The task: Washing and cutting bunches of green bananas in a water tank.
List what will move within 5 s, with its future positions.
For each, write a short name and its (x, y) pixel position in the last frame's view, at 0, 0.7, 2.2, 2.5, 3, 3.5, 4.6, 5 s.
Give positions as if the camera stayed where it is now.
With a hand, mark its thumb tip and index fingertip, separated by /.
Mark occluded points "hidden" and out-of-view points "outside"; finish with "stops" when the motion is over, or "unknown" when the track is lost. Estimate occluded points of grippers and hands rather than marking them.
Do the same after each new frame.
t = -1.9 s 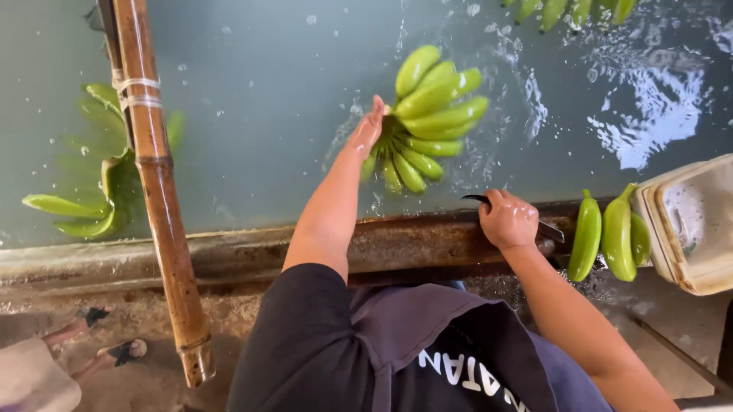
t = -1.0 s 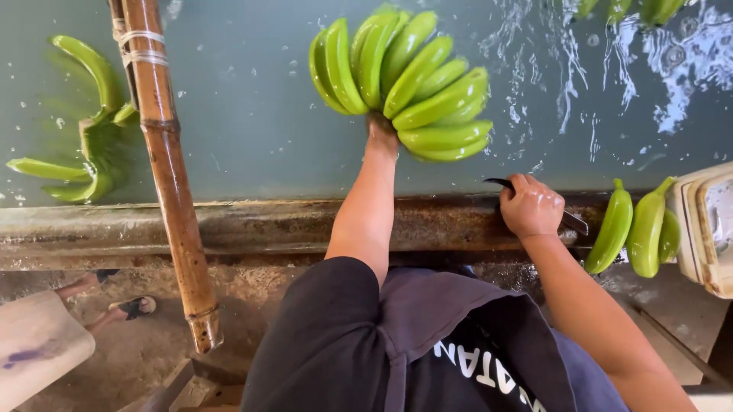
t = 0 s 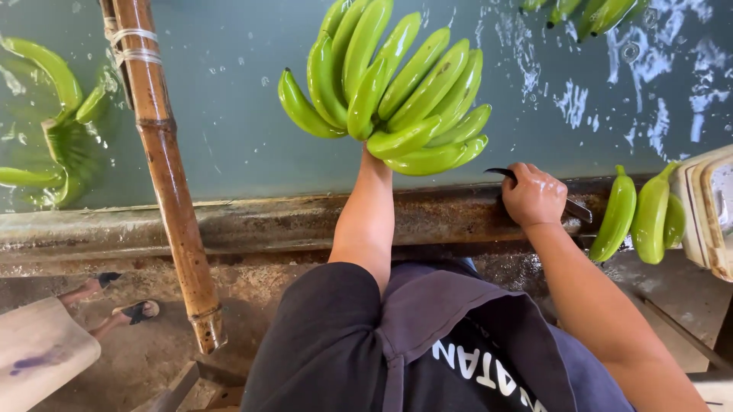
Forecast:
curved black knife: (536, 190) (537, 194) (540, 195) (542, 195) (538, 192) (542, 190) (462, 173) (418, 160)
large green banana bunch: (387, 89) (393, 92) (394, 75) (402, 75) (401, 78) (396, 75) (392, 96) (396, 89)
left hand: (368, 105)/(387, 89) (352, 126)/(372, 108) (352, 99)/(369, 85) (342, 64)/(357, 67) (432, 103)/(420, 75) (381, 99)/(399, 105) (367, 81)/(374, 73) (364, 81)/(368, 72)
right hand: (510, 176)/(512, 171) (510, 180)/(514, 175) (517, 182)/(519, 176) (518, 181)/(519, 175) (514, 179)/(517, 174) (517, 178)/(520, 172) (441, 142)/(432, 136) (398, 129)/(399, 135)

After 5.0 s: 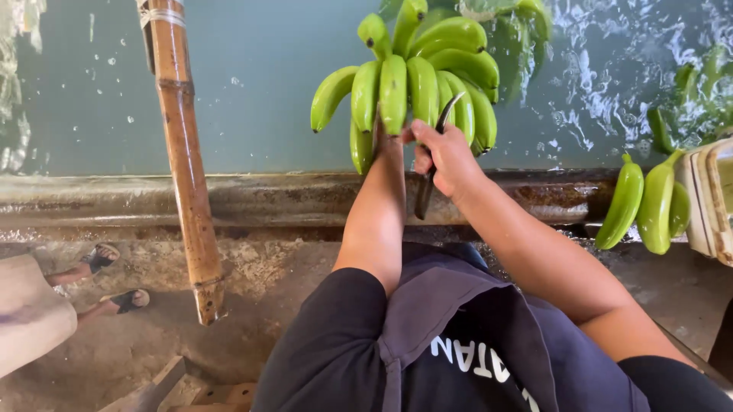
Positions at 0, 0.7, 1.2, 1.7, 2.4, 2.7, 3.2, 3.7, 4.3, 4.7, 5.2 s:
curved black knife: (433, 158) (481, 195) (653, 238) (664, 239) (459, 121) (544, 168) (678, 241) (695, 242) (706, 245) (709, 236) outside
large green banana bunch: (410, 86) (419, 66) (404, 64) (405, 68) (420, 70) (424, 74) (404, 65) (386, 71) (380, 65) (386, 65) (388, 66)
single green banana: hidden (446, 149) (653, 185) (671, 185) (669, 192) stops
single green banana: hidden hidden hidden hidden hidden (425, 109) (691, 180) (706, 185) (701, 188) (714, 185) (722, 178)
left hand: (379, 76)/(383, 67) (387, 78)/(398, 83) (374, 77)/(383, 71) (382, 75)/(383, 63) (400, 78)/(390, 62) (394, 82)/(404, 79) (372, 86)/(386, 86) (374, 73)/(386, 62) (361, 81)/(374, 68) (366, 77)/(380, 67) (368, 77)/(384, 65)
right hand: (415, 125)/(415, 131) (452, 185)/(464, 162) (628, 227)/(665, 212) (643, 231)/(680, 230) (454, 64)/(434, 85) (424, 134)/(428, 141) (652, 232)/(681, 222) (671, 241)/(698, 226) (680, 243)/(710, 230) (691, 241)/(712, 229) (702, 210)/outside

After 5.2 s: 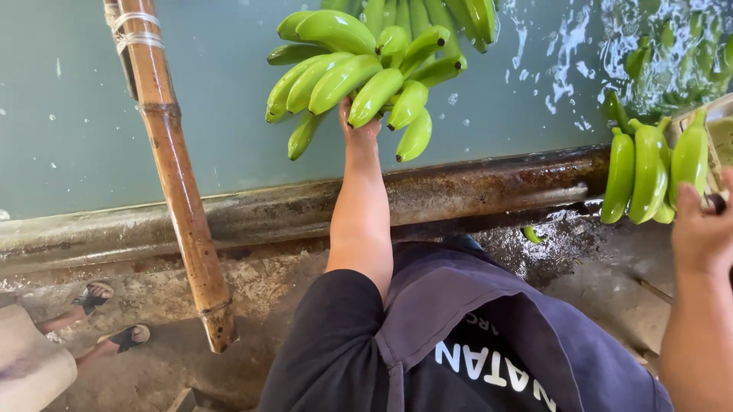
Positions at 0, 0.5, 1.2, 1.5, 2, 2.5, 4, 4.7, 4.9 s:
curved black knife: (715, 203) (447, 151) (450, 101) (451, 102) (438, 93) (438, 86) hidden (410, 135) (407, 134)
large green banana bunch: (361, 74) (360, 71) (365, 82) (364, 79) (361, 75) (364, 79) (390, 71) (395, 47) (400, 51)
single green banana: (689, 158) (670, 179) stops
left hand: (342, 87)/(356, 74) (343, 77)/(353, 64) (345, 78)/(359, 64) (349, 75)/(354, 65) (344, 75)/(350, 65) (350, 75)/(351, 67) (331, 87)/(329, 102) (358, 70)/(354, 73) (358, 79)/(353, 80)
right hand: (675, 192)/(704, 175) (419, 157)/(424, 121) (423, 111)/(448, 40) (422, 125)/(438, 53) (412, 104)/(410, 72) (442, 88)/(400, 82) (475, 134)/(470, 107) (390, 124)/(386, 130) (386, 121)/(382, 125)

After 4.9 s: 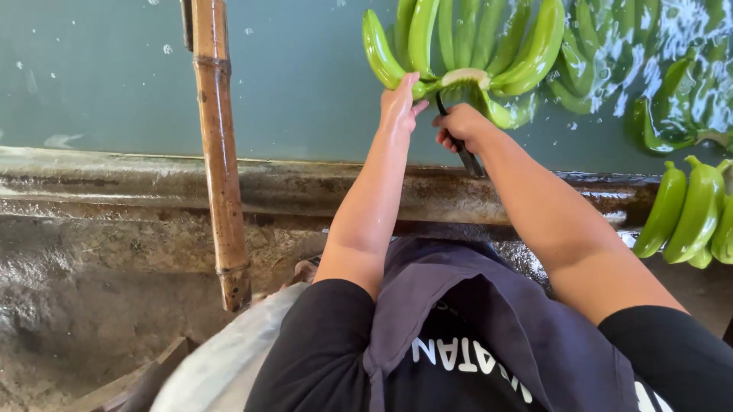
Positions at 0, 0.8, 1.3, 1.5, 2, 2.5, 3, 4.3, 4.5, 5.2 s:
curved black knife: (457, 137) (606, 172) (591, 194) (590, 191) (586, 188) (580, 190) (578, 190) (571, 186) (574, 184) (580, 184)
large green banana bunch: (467, 51) (471, 75) (464, 86) (468, 104) (468, 104) (468, 104) (444, 106) (186, 85) stops
small green banana cluster: hidden (349, 83) (328, 124) (328, 124) (306, 78) outside outside outside outside hidden
green banana bunch: (459, 0) (459, 0) (459, 0) (459, 0) (459, 0) (459, 0) (459, 0) (459, 0) (471, 17) (443, 60)
left hand: (415, 73)/(409, 73) (340, 107)/(317, 112) (444, 132)/(456, 117) (410, 96)/(394, 66) (274, 93)/(270, 96) outside (434, 133)/(435, 109) (498, 78)/(499, 32) (434, 88)/(458, 42) (393, 33)/(399, 57)
right hand: (437, 121)/(433, 125) (590, 173)/(596, 160) (579, 187)/(579, 164) (580, 187)/(580, 165) (573, 185)/(572, 164) (574, 189)/(573, 167) (571, 194)/(570, 171) (570, 190)/(567, 168) (572, 190)/(570, 167) (579, 185)/(576, 165)

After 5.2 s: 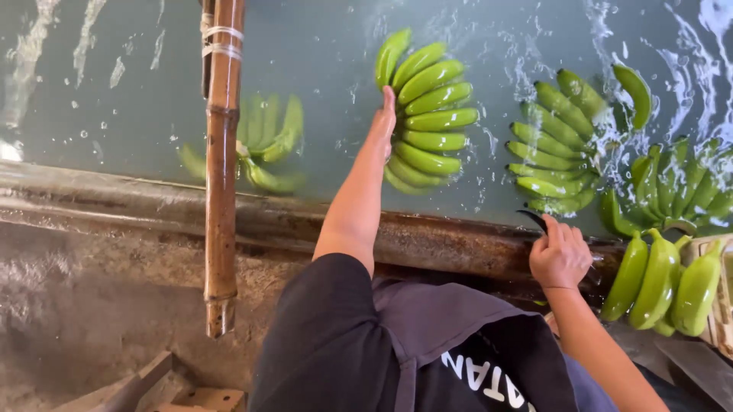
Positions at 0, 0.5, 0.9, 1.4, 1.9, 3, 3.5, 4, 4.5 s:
curved black knife: (547, 231) (551, 234) (556, 235) (555, 241) (534, 228) (532, 224) (536, 226) (543, 229) (545, 221)
green banana bunch: (424, 114) (423, 123) (414, 123) (392, 125) (377, 111) stops
green banana bunch: (570, 143) (570, 143) (570, 143) (570, 143) (570, 143) (566, 119) (494, 116) (473, 111) (434, 110)
left hand: (387, 85)/(392, 106) (360, 117)/(392, 109) (357, 127)/(383, 118) (344, 129)/(360, 114) (439, 87)/(439, 70) (548, 147)/(544, 129) (438, 88)/(447, 103) (398, 109)/(430, 102) (359, 124)/(394, 111)
right hand: (547, 232)/(544, 214) (547, 233)/(544, 214) (548, 232)/(546, 214) (546, 237)/(544, 217) (531, 230)/(534, 215) (530, 227)/(534, 212) (534, 227)/(536, 213) (537, 228)/(541, 214) (541, 223)/(544, 211)

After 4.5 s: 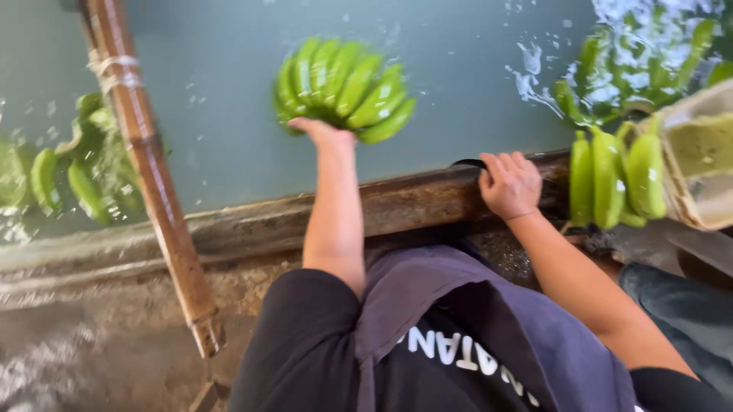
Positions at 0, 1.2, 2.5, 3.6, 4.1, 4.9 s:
curved black knife: (488, 168) (485, 169) (495, 175) (544, 22) (534, 32) (509, 156)
green banana bunch: (344, 89) (49, 168) stops
green banana bunch: (636, 71) (636, 71) (438, 88) (179, 190) stops
green banana bunch: hidden hidden hidden outside (613, 2) (425, 77)
left hand: (287, 123)/(322, 99) (538, 114)/(525, 101) (380, 63)/(413, 67) (305, 201)/(284, 193) (308, 214)/(304, 212) (307, 193)/(303, 189)
right hand: (485, 170)/(484, 158) (487, 170)/(486, 159) (492, 178)/(491, 166) (533, 23)/(542, 14) (529, 34)/(544, 17) (477, 149)/(476, 131)

